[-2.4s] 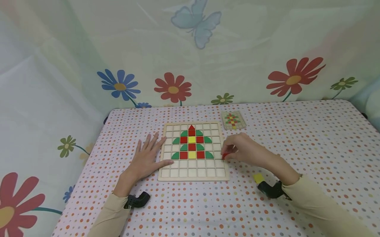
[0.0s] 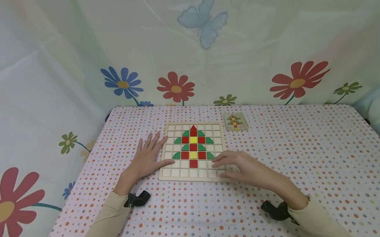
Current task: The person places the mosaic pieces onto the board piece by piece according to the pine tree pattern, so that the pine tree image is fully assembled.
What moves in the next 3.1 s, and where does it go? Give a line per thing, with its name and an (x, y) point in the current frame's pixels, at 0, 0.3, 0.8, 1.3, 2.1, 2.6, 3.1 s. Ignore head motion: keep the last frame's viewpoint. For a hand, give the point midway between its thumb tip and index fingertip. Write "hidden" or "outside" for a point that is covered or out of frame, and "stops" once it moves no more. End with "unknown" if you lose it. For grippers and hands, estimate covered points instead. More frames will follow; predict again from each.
yellow square mosaic tile: (260, 180) (260, 180) (261, 182) (260, 182) (197, 168) (193, 173) (193, 173)
right hand: (224, 173) (253, 185) (265, 186) (262, 185) (203, 167) (199, 172) (199, 172)

